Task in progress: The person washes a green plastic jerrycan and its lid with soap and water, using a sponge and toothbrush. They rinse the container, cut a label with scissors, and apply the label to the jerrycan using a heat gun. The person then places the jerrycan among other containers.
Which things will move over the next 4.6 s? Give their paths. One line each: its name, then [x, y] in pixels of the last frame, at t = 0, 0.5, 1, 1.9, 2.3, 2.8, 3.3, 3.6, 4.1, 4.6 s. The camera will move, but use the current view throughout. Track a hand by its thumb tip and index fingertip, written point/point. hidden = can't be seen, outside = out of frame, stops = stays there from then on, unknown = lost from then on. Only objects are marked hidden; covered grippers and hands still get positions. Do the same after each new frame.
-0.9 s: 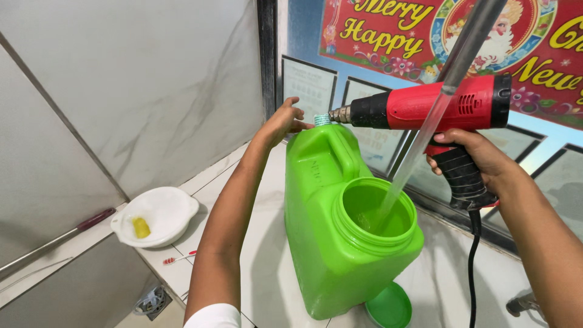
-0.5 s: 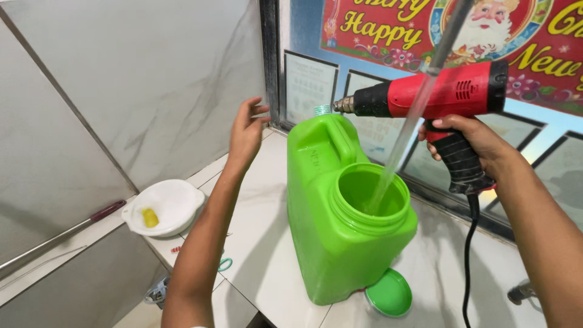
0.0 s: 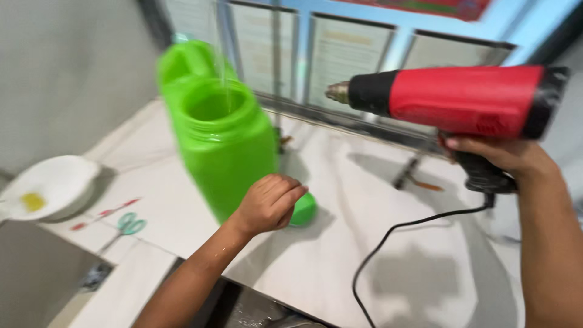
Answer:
left hand: [286, 195]/[300, 188] [407, 227]/[415, 225] [340, 234]/[346, 230] outside outside outside outside outside unknown
right hand: [446, 143]/[446, 135] [577, 185]/[576, 173] [473, 165]/[471, 147] outside outside outside unknown

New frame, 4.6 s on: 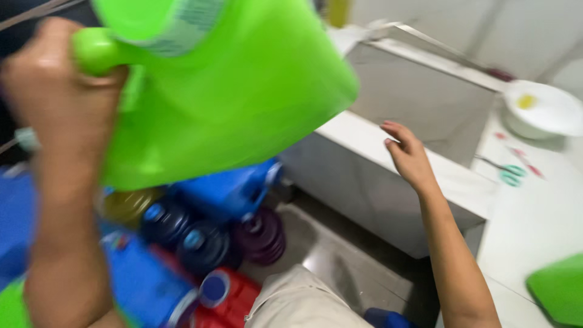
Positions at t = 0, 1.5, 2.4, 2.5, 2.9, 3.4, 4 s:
green jerrycan with green lid: [219, 91] [401, 107] [385, 99] [380, 105] [393, 89] [413, 103] [411, 112]
yellow sponge: [527, 101] [527, 101] [527, 101] [527, 101] [527, 101] [525, 104] [460, 95]
clear plastic cap seal: [191, 26] [428, 133] [405, 68] [401, 67] [399, 66] hidden hidden
left hand: [111, 78]/[93, 71] [311, 13]/[303, 21] [382, 106]/[377, 101] [371, 104]/[365, 99] [396, 77]/[394, 70] [423, 116]/[418, 108] [424, 128]/[418, 120]
right hand: [385, 141]/[381, 129] [436, 108]/[446, 108] [409, 41]/[406, 50] [409, 40]/[405, 43] [407, 39]/[402, 42] [514, 102]/[539, 98] [449, 108]/[451, 106]

